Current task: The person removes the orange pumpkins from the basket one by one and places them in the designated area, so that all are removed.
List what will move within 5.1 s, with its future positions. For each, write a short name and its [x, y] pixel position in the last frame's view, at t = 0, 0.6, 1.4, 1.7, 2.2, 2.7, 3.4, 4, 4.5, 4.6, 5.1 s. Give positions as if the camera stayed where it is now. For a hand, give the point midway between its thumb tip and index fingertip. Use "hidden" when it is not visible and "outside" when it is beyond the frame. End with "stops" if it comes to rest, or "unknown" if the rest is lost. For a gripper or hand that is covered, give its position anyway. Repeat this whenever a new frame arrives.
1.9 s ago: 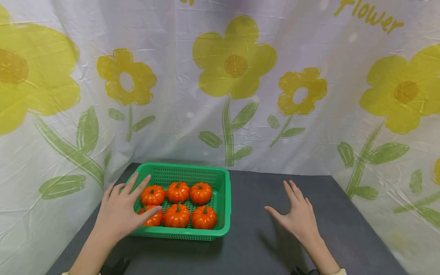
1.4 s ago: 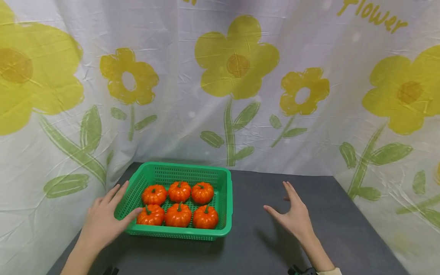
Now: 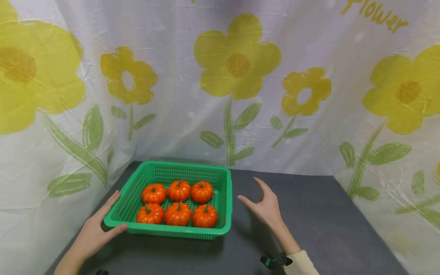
right hand: [243, 187] [224, 179] [207, 170] [203, 170] [196, 172] [195, 178] [196, 194] [197, 197] [196, 194] [197, 193] [197, 184]

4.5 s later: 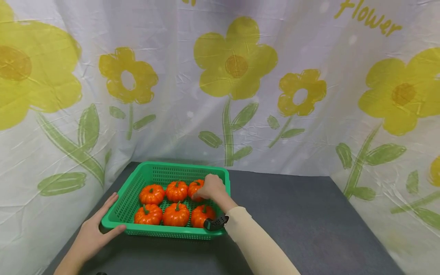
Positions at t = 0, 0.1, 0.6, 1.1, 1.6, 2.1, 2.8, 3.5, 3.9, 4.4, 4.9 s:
small orange pumpkin: [197, 190] [197, 189] [200, 184] [205, 182] [223, 181] [242, 179] [256, 182] [259, 192] stops
right hand: [195, 193] [195, 193] [195, 183] [202, 181] [220, 180] [241, 179] [253, 182] [257, 191] stops

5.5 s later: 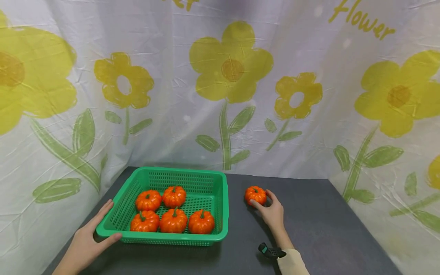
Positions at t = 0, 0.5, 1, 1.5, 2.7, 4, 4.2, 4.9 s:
right hand: [255, 194] [258, 190] [251, 183] [230, 183] [203, 167] [178, 174] [175, 177] [175, 188]

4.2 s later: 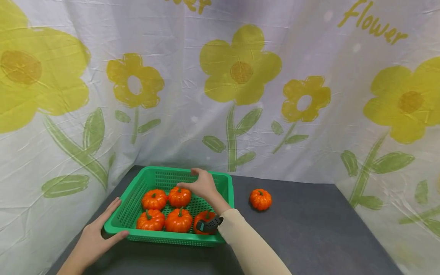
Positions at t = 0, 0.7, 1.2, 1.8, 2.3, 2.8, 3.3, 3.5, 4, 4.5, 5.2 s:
small orange pumpkin: [179, 197] [179, 197] [179, 197] [179, 197] [178, 196] [182, 191] [184, 191] [185, 188] [190, 186] [202, 184] [232, 179]
right hand: [181, 177] [181, 188] [181, 194] [180, 195] [181, 197] [182, 192] [186, 189] [186, 187] [192, 185] [204, 184] [234, 181]

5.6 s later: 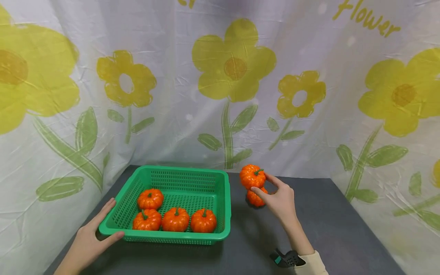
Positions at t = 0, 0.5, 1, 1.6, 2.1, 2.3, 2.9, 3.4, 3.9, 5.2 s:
small orange pumpkin: [252, 177] [274, 178] [284, 185] [280, 198] stops
right hand: [254, 180] [275, 180] [284, 189] [281, 199] [280, 199] [280, 199] [283, 197] [284, 186] [262, 179] [204, 168]

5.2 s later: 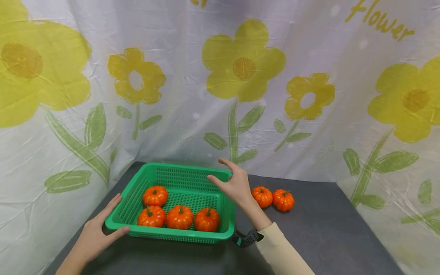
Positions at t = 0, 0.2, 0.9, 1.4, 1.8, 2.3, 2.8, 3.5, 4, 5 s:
right hand: [209, 167] [203, 166] [180, 167] [172, 171] [167, 173] [161, 177] [159, 188] [158, 193] [156, 195] [161, 188]

